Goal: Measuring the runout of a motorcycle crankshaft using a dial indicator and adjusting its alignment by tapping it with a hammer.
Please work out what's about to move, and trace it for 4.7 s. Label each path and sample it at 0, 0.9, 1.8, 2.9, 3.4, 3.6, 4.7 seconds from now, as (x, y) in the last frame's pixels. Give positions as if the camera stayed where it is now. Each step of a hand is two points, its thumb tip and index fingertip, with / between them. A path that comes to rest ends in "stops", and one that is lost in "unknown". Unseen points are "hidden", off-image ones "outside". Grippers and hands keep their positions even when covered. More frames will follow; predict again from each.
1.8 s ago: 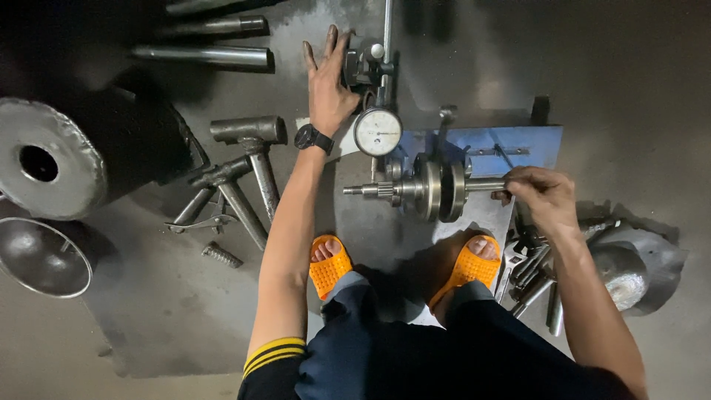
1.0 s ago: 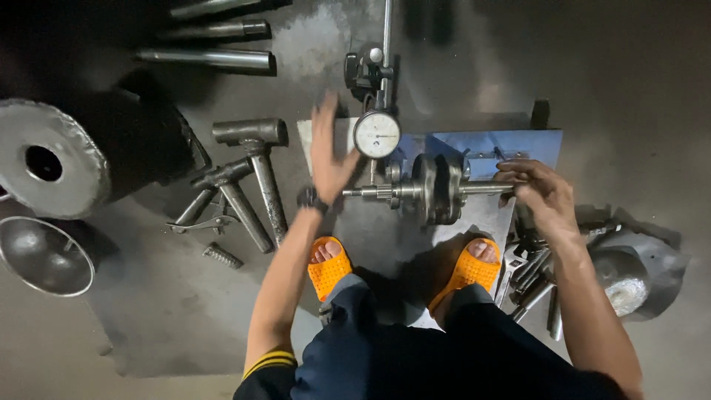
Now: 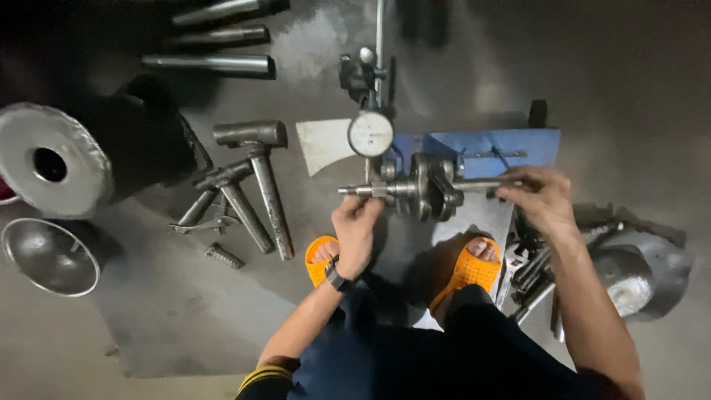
steel motorcycle crankshaft with connecting rod: (431, 188) (561, 346) outside (445, 218) (438, 189) stops
left hand: (375, 201)/(374, 204) (538, 291)/(552, 284) (561, 238)/(553, 201) (392, 229)/(386, 230) (383, 199)/(376, 193) (381, 196)/(377, 191) (392, 217)/(390, 210)
right hand: (491, 189)/(500, 181) (515, 230)/(478, 226) outside (491, 224)/(497, 211) (476, 200)/(486, 188) (481, 193)/(487, 183) (515, 176)/(507, 175)

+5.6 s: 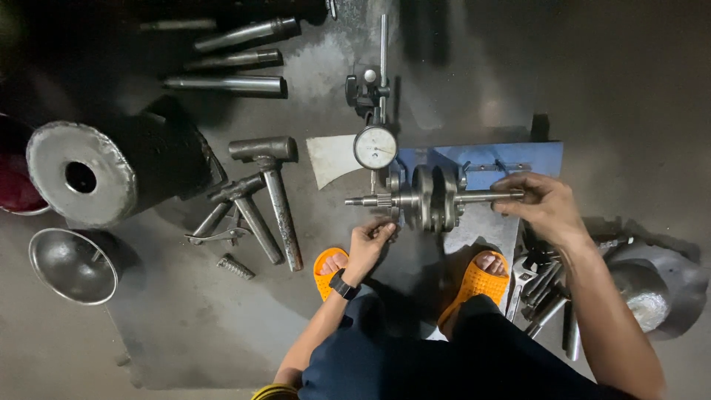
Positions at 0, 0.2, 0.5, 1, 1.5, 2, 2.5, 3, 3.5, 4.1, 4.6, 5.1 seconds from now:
steel motorcycle crankshaft with connecting rod: (433, 199) (435, 198) (435, 198) (434, 198) (429, 207) (439, 237) (455, 289) (447, 222) (424, 197) stops
left hand: (397, 222)/(397, 221) (396, 221)/(397, 221) (396, 220)/(397, 222) (394, 222)/(396, 221) (376, 226)/(375, 225) (300, 226)/(311, 226) (408, 219)/(463, 216) (390, 232)/(390, 234) (371, 209)/(369, 201) (374, 205)/(374, 204) (358, 123)/(338, 76) (350, 113)/(350, 58)
right hand: (497, 208)/(502, 186) (499, 198)/(497, 180) (506, 191)/(504, 197) (493, 217)/(501, 185) (433, 200)/(461, 149) (437, 262)/(441, 253) (554, 329)/(549, 282) (493, 227)/(495, 214) (474, 206)/(477, 199) (479, 196)/(481, 197) (478, 196)/(476, 197) (479, 199)/(476, 202)

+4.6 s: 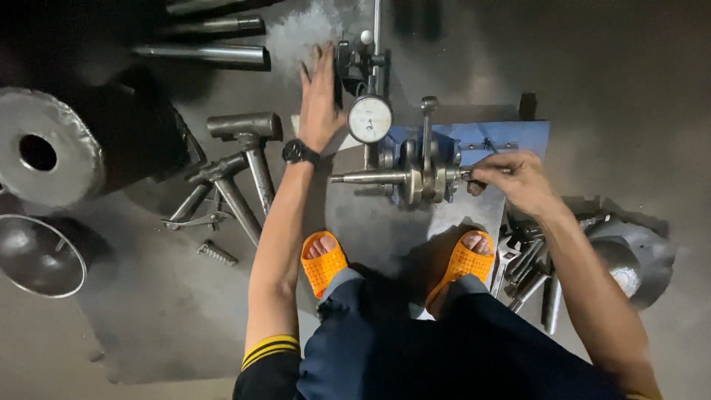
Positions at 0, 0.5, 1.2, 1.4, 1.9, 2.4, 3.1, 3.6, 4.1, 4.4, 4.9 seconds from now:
steel motorcycle crankshaft with connecting rod: (424, 176) (424, 177) (424, 177) (424, 178) (423, 178) (421, 177) (423, 177) (422, 179) (424, 178) (423, 179) (437, 227)
left hand: (348, 100)/(328, 47) (340, 89)/(341, 27) (342, 90)/(338, 29) (342, 92)/(339, 29) (345, 92)/(339, 30) (344, 90)/(338, 29) (351, 143)/(324, 106) (370, 217)/(367, 210) (371, 216)/(369, 210) (369, 213)/(368, 207) (394, 229)/(387, 221)
right hand: (474, 173)/(471, 175) (475, 176)/(471, 180) (473, 186)/(471, 157) (483, 168)/(471, 165) (475, 186)/(477, 173) (484, 166)/(473, 171) (475, 169)/(475, 158) (477, 183)/(482, 174) (480, 178)/(483, 156) (482, 169)/(476, 164) (487, 227)/(493, 203)

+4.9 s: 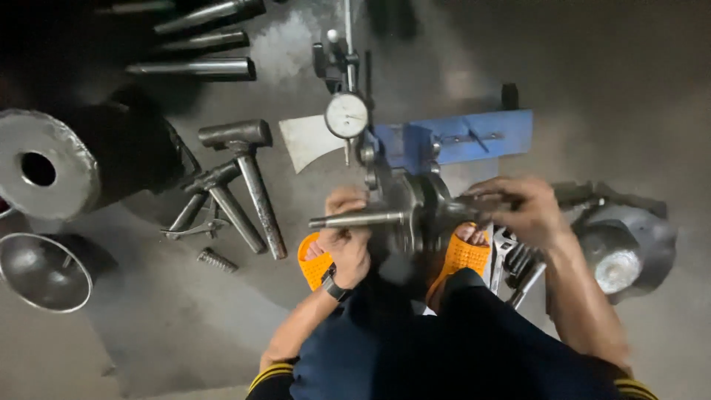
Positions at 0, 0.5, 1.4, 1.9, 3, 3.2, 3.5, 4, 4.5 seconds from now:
steel motorcycle crankshaft with connecting rod: (420, 214) (572, 212) (678, 279) (481, 231) (403, 172) stops
left hand: (376, 217)/(369, 211) (517, 239)/(530, 206) (449, 222)/(452, 210) (427, 235)/(421, 225) (363, 187)/(354, 180) (363, 197)/(353, 189) (372, 212)/(367, 205) (372, 208)/(372, 201) (372, 205)/(375, 199)
right hand: (471, 213)/(476, 190) (552, 231)/(594, 216) (641, 276)/(702, 268) (530, 275)/(527, 210) (450, 179)/(452, 152) (457, 167)/(458, 150) (454, 165)/(457, 167) (453, 182)/(457, 161) (455, 182)/(459, 164)

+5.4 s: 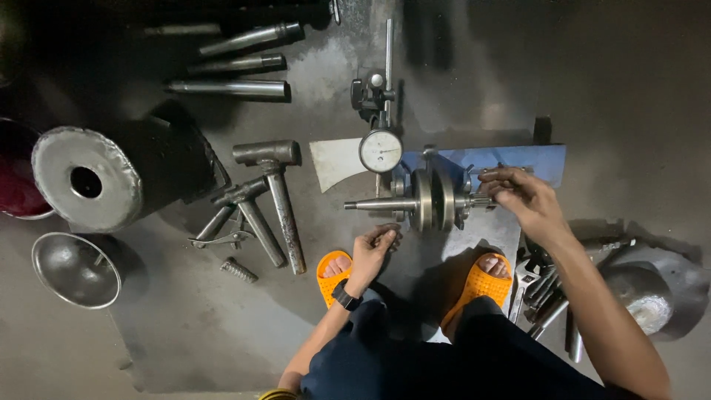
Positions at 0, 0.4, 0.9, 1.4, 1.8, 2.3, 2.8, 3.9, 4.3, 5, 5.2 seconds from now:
left hand: (395, 229)/(398, 224) (394, 229)/(396, 224) (394, 229)/(396, 225) (392, 226)/(395, 225) (382, 217)/(378, 212) (374, 210)/(375, 205) (354, 112)/(355, 59) stops
right hand: (494, 193)/(490, 178) (494, 190)/(488, 185) (489, 199)/(491, 202) (486, 211)/(491, 180) (482, 203)/(485, 184) (478, 216)/(484, 189) (485, 215)/(484, 193) (482, 215)/(486, 192) (491, 199)/(487, 185) (488, 202)/(486, 182) (491, 200)/(487, 200)

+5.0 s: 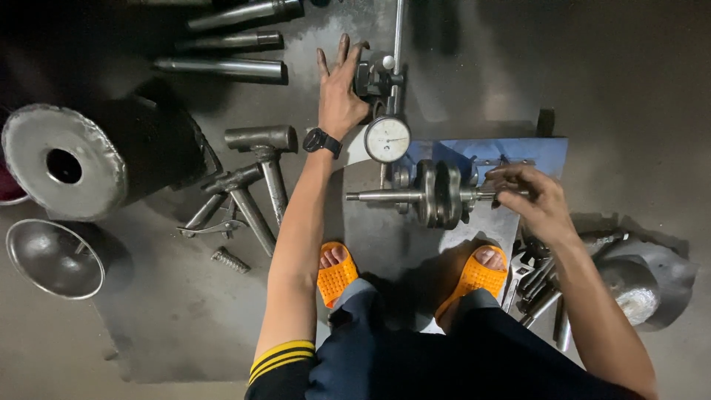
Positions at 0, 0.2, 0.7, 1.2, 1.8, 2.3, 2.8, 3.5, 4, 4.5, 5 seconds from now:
left hand: (357, 101)/(361, 43) (357, 100)/(362, 43) (356, 101)/(362, 42) (355, 100)/(361, 44) (360, 103)/(362, 42) (358, 103)/(363, 44) (359, 101)/(362, 43) (366, 236)/(363, 231) stops
right hand: (498, 196)/(495, 175) (500, 193)/(494, 193) (494, 207)/(497, 171) (500, 193)/(497, 188) (500, 197)/(498, 174) (492, 207)/(494, 190) (501, 194)/(495, 182) (490, 205)/(497, 174) (501, 191)/(498, 190) (497, 199)/(502, 179) (493, 206)/(500, 192)

